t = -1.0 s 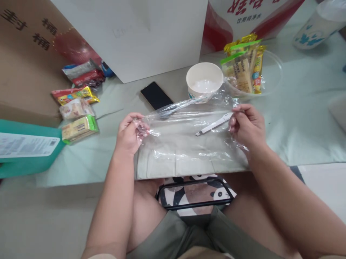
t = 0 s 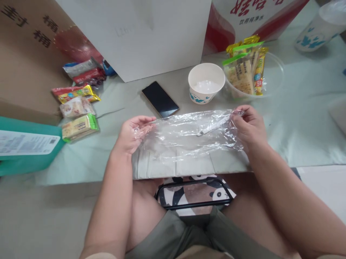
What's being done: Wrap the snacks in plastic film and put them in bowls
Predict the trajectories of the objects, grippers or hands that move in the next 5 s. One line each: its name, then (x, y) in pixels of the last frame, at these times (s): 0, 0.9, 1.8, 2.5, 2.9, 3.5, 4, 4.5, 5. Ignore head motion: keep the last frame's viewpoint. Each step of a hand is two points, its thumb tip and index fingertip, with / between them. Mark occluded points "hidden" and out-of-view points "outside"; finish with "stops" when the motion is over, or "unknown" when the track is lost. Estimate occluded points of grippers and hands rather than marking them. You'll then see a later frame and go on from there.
clear plastic film sheet: (192, 135) (194, 132) (192, 132) (195, 129) (196, 126) (202, 126) (196, 140) (187, 144) (181, 138)
left hand: (154, 127)/(148, 120) (141, 124)/(148, 123) (166, 131)/(167, 120) (166, 126)/(164, 113) (170, 129)/(168, 116) (174, 130)/(175, 120) (183, 154)/(193, 140) (183, 135)/(180, 136) (171, 128)/(169, 130)
right hand: (228, 116)/(235, 114) (241, 117)/(247, 113) (199, 130)/(192, 127) (186, 150)/(182, 128) (201, 132)/(195, 116) (200, 132)/(190, 126) (201, 138)/(195, 142) (192, 144)/(192, 129) (184, 157)/(182, 132)

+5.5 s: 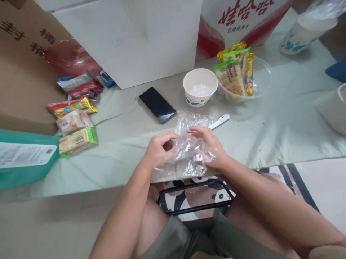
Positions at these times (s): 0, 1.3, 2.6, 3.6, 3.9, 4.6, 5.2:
clear plastic film sheet: (187, 146) (184, 129) (189, 137) (190, 132) (189, 134) (183, 145) (183, 148)
left hand: (182, 145)/(181, 144) (178, 139)/(182, 137) (182, 142)/(182, 142) (174, 133)/(169, 136) (176, 138)/(169, 133) (167, 145)/(165, 149) (175, 153)/(171, 137)
right hand: (192, 146)/(186, 130) (198, 136)/(195, 128) (206, 132)/(195, 125) (205, 130)/(202, 122) (202, 131)/(203, 117) (197, 136)/(193, 128) (199, 135)/(197, 120)

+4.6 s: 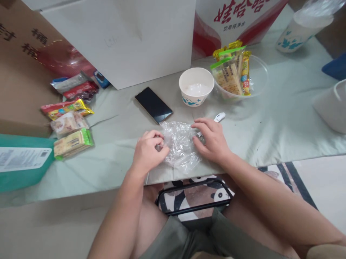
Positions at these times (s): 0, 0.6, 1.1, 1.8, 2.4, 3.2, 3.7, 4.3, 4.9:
clear plastic film sheet: (180, 145) (180, 149) (185, 148) (186, 141) (186, 134) (186, 145) (189, 150) (191, 135) (200, 83)
left hand: (164, 146)/(161, 151) (171, 154)/(167, 139) (167, 138)/(161, 118) (171, 135)/(167, 132) (176, 138)/(170, 135) (187, 140)/(185, 136) (187, 147)/(189, 144) (188, 138)/(181, 132) (192, 87)/(198, 83)
right hand: (194, 136)/(190, 129) (195, 135)/(194, 120) (194, 151)/(193, 149) (202, 135)/(197, 132) (196, 134)/(201, 118) (189, 145)/(194, 144) (194, 150)/(191, 133) (200, 134)/(199, 132) (212, 127)/(209, 128)

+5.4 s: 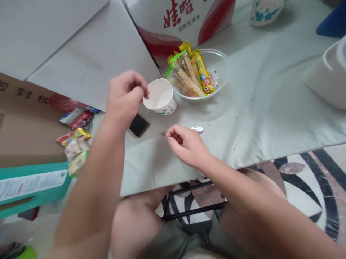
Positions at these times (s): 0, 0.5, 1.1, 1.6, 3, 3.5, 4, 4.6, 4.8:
clear plastic film sheet: hidden hidden hidden hidden (150, 139) (144, 139) (151, 148) (138, 150) (138, 154)
green-edged cracker packet: (77, 164) (77, 164) (77, 164) (116, 175) (146, 138) (139, 139) (149, 148) (147, 153) (142, 155)
white utility knife: (189, 130) (189, 130) (189, 130) (189, 130) (161, 139) (181, 131) (196, 133) stops
left hand: (145, 99)/(149, 97) (112, 147)/(112, 151) (61, 169)/(66, 166) (56, 168)/(62, 167) (144, 139)/(144, 125) (142, 146)/(132, 136) (156, 152)/(147, 147) (120, 144)/(121, 150) (110, 151)/(109, 155)
right hand: (169, 141)/(168, 142) (152, 160)/(151, 161) (90, 171)/(85, 164) (121, 180)/(124, 164) (159, 146)/(164, 155) (179, 137)/(182, 136) (160, 153)/(157, 148) (166, 153)/(155, 144) (171, 148)/(164, 148)

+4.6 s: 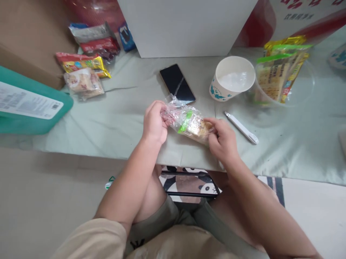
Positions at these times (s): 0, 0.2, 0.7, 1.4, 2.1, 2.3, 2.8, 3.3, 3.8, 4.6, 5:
clear plastic film sheet: (183, 119) (184, 123) (182, 128) (180, 144) (174, 150) (172, 163) (185, 137) (186, 136) (242, 154) (246, 143) (245, 147)
green-edged cracker packet: (195, 126) (190, 126) (192, 130) (183, 137) (180, 142) (174, 149) (178, 143) (239, 121) outside (308, 69) (303, 75)
left hand: (168, 102)/(165, 109) (154, 104)/(151, 109) (164, 118)/(158, 115) (148, 124)/(148, 133) (160, 120)/(162, 126) (172, 127)/(165, 132) (176, 118)/(167, 118) (175, 104)/(167, 109) (229, 113)/(208, 115) (235, 112)/(214, 117) (233, 114)/(214, 117)
right hand: (210, 135)/(201, 121) (221, 132)/(211, 129) (214, 132)/(212, 119) (179, 166)/(179, 162) (176, 158)/(166, 149) (175, 151)/(168, 134) (185, 146)/(172, 126) (240, 121)/(231, 101) outside (308, 86)/(316, 68) (314, 96)/(331, 84)

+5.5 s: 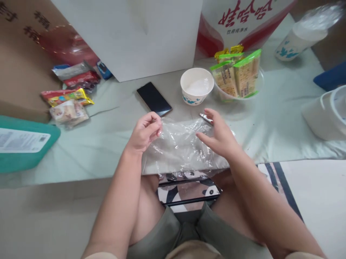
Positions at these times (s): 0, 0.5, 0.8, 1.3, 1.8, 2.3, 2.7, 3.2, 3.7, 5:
clear plastic film sheet: (181, 147) (163, 150) (169, 147) (172, 148) (177, 140) (177, 132) (178, 132) (182, 126) (182, 125) (185, 133)
left hand: (164, 123)/(157, 125) (150, 122)/(143, 124) (154, 119)/(147, 122) (159, 120)/(152, 122) (142, 108)/(137, 114) (153, 110)/(148, 112) (148, 110)/(145, 109) (147, 112)/(140, 113) (143, 111)/(139, 109) (176, 126)/(184, 118)
right hand: (197, 133)/(200, 111) (176, 147)/(174, 126) (186, 131)/(183, 131) (188, 127)/(185, 129) (195, 120)/(198, 121) (198, 122)/(202, 116) (199, 121)/(203, 119) (216, 109)/(217, 108) (236, 102)/(223, 113) (192, 125)/(200, 133)

